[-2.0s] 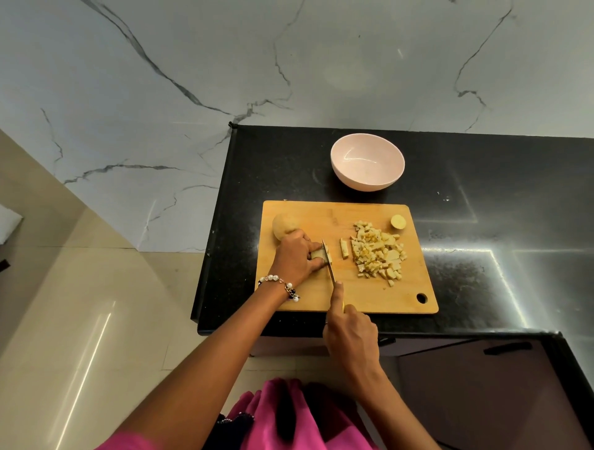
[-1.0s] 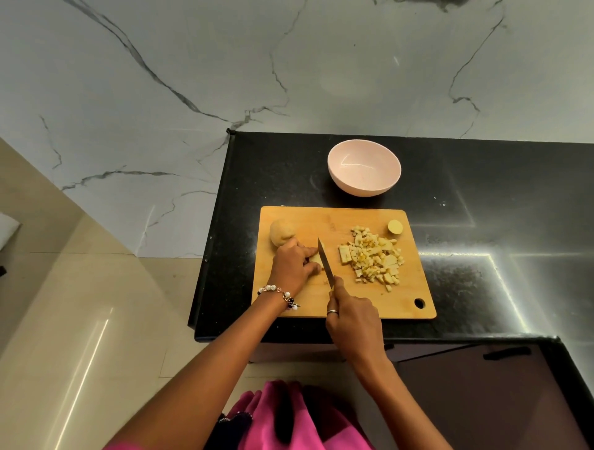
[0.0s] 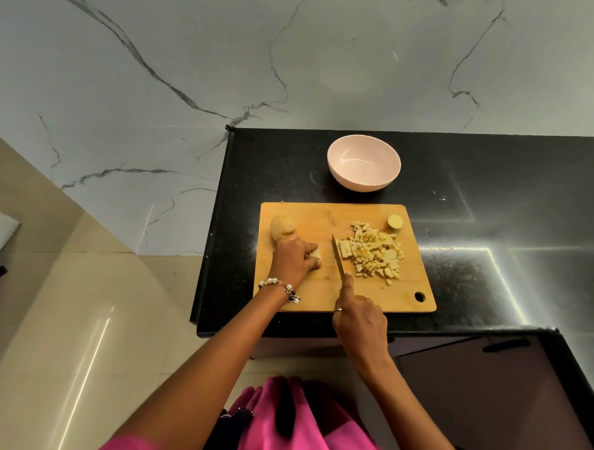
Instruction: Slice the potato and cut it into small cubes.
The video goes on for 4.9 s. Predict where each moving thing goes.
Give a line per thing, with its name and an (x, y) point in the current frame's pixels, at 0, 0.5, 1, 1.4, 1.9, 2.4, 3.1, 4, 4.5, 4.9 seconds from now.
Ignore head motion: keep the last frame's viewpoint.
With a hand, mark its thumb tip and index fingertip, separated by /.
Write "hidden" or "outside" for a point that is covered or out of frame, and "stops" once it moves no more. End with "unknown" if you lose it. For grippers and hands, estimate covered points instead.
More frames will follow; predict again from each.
yellow-handled knife: (343, 275) (328, 275) (324, 279) (344, 275) (323, 276) (332, 283) (354, 277) (377, 263) (413, 258) (413, 259)
bunch of potato strips: (312, 254) (312, 256) (312, 256) (311, 256) (310, 255) (312, 255) (337, 242) hidden hidden hidden
left hand: (321, 259)/(314, 241) (316, 259)/(311, 241) (318, 256)/(311, 244) (317, 263)/(308, 245) (313, 256)/(307, 244) (314, 257)/(309, 245) (299, 235)/(311, 226) (326, 243)/(345, 231) (342, 228)/(354, 216) (348, 230)/(370, 225)
right hand: (346, 301)/(351, 267) (330, 289)/(335, 260) (329, 340)/(332, 297) (347, 290)/(352, 258) (324, 295)/(329, 264) (341, 341)/(342, 300) (355, 297)/(355, 279) (384, 288)/(379, 259) (429, 280)/(417, 256) (429, 278)/(415, 255)

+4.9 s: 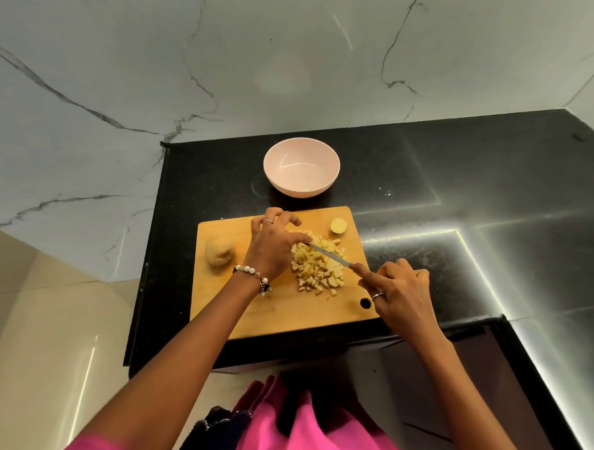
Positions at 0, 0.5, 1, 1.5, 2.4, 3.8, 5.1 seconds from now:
yellow-handled knife: (352, 266) (372, 248) (376, 248) (307, 281) (282, 302) (273, 297) (272, 302)
small round potato end piece: (338, 226) (338, 226) (328, 215) (264, 279) (258, 277) stops
left hand: (287, 243)/(308, 234) (326, 218)/(325, 211) (336, 218)/(326, 217) (255, 272)/(264, 263) (264, 281)/(258, 261) (264, 283)/(259, 269) (262, 283)/(258, 270)
right hand: (369, 283)/(353, 262) (376, 259)/(378, 243) (378, 254)/(381, 240) (310, 292)/(314, 272) (283, 316)/(290, 288) (286, 343)/(285, 308) (291, 360)/(287, 314)

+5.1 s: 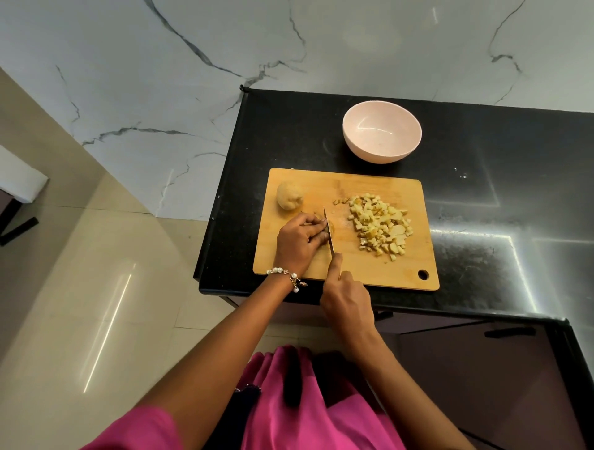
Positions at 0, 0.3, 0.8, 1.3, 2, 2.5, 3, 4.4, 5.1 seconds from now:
yellow-handled knife: (332, 253) (339, 265) (336, 254) (332, 266) (331, 254) (327, 255) (330, 257) (353, 251) (335, 241)
right hand: (342, 308)/(345, 267) (344, 312)/(348, 278) (342, 294)/(346, 261) (342, 322)/(343, 280) (336, 275)/(344, 241) (334, 302)/(341, 262) (334, 278)/(340, 244) (353, 263)/(359, 241) (342, 284)/(346, 251)

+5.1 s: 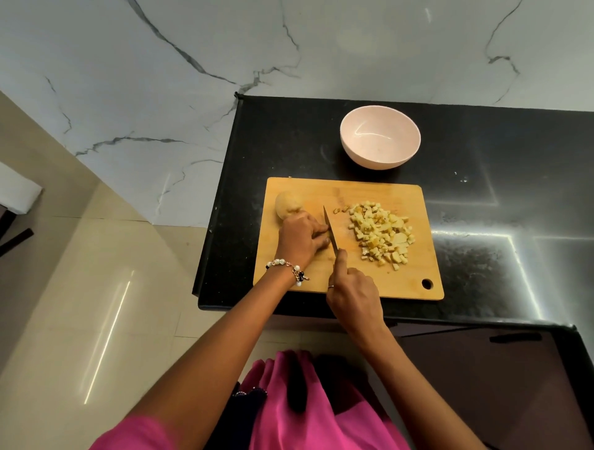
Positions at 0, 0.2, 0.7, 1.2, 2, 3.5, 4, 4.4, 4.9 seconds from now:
yellow-handled knife: (337, 251) (342, 272) (340, 261) (338, 269) (329, 252) (325, 252) (342, 258) (330, 256) (329, 258)
left hand: (330, 236)/(324, 223) (330, 237)/(324, 224) (326, 237)/(322, 223) (326, 239)/(322, 226) (320, 238)/(319, 224) (318, 240)/(313, 233) (318, 240)/(313, 229) (314, 239)/(308, 229) (313, 237)/(309, 228)
right hand: (345, 295)/(348, 262) (353, 320)/(352, 283) (340, 289)/(345, 267) (354, 316)/(350, 282) (337, 299)/(339, 267) (335, 304)/(336, 265) (346, 299)/(349, 265) (334, 294)/(337, 264) (337, 302)/(339, 268)

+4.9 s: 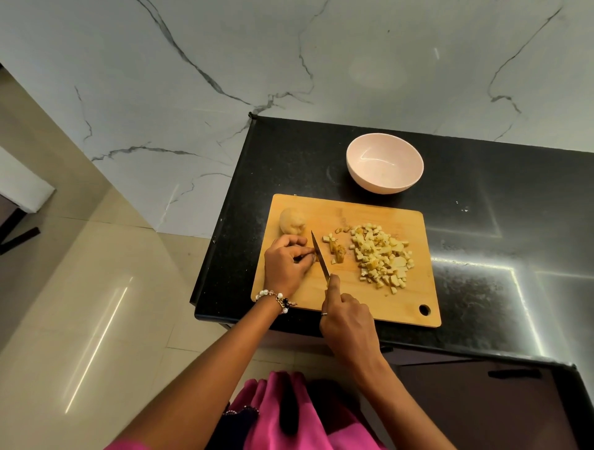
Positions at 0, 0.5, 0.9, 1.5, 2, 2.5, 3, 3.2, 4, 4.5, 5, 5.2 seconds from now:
yellow-handled knife: (328, 276) (324, 273) (345, 286) (342, 277) (376, 274) (407, 269) (423, 260) (421, 261) (416, 262) (422, 259) stops
small round potato end piece: (314, 256) (314, 256) (334, 250) (338, 248) hidden hidden hidden hidden hidden hidden hidden hidden
left hand: (314, 255)/(310, 246) (314, 254)/(311, 249) (323, 256)/(319, 248) (294, 247)/(300, 239) (320, 241)/(331, 227) (328, 253)/(354, 229) (323, 242)/(332, 219) (323, 240)/(328, 218) (334, 232)/(334, 211) (339, 232)/(339, 212) (343, 227)/(344, 207) (344, 227)/(344, 207)
right hand: (333, 322)/(337, 287) (336, 311)/(337, 273) (348, 334)/(353, 298) (348, 312)/(352, 280) (380, 293)/(378, 267) (424, 292)/(410, 264) (422, 291)/(430, 262) (419, 282)/(431, 264) (418, 288)/(425, 269) (429, 286)/(434, 265) (420, 261)/(427, 250) (418, 268)/(418, 253)

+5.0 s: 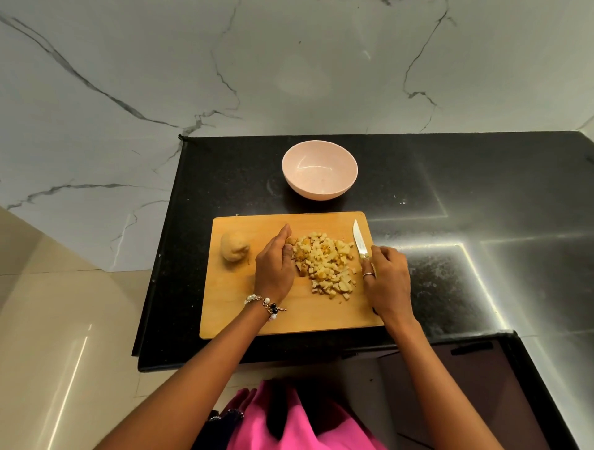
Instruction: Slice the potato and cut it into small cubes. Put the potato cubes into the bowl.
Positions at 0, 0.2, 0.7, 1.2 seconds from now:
left hand: (286, 242)/(284, 222) (287, 242)/(284, 222) (290, 245)/(288, 227) (298, 238)/(291, 224)
right hand: (367, 262)/(372, 249) (366, 269)/(364, 254) (360, 268)/(349, 254) (323, 246)/(333, 227)

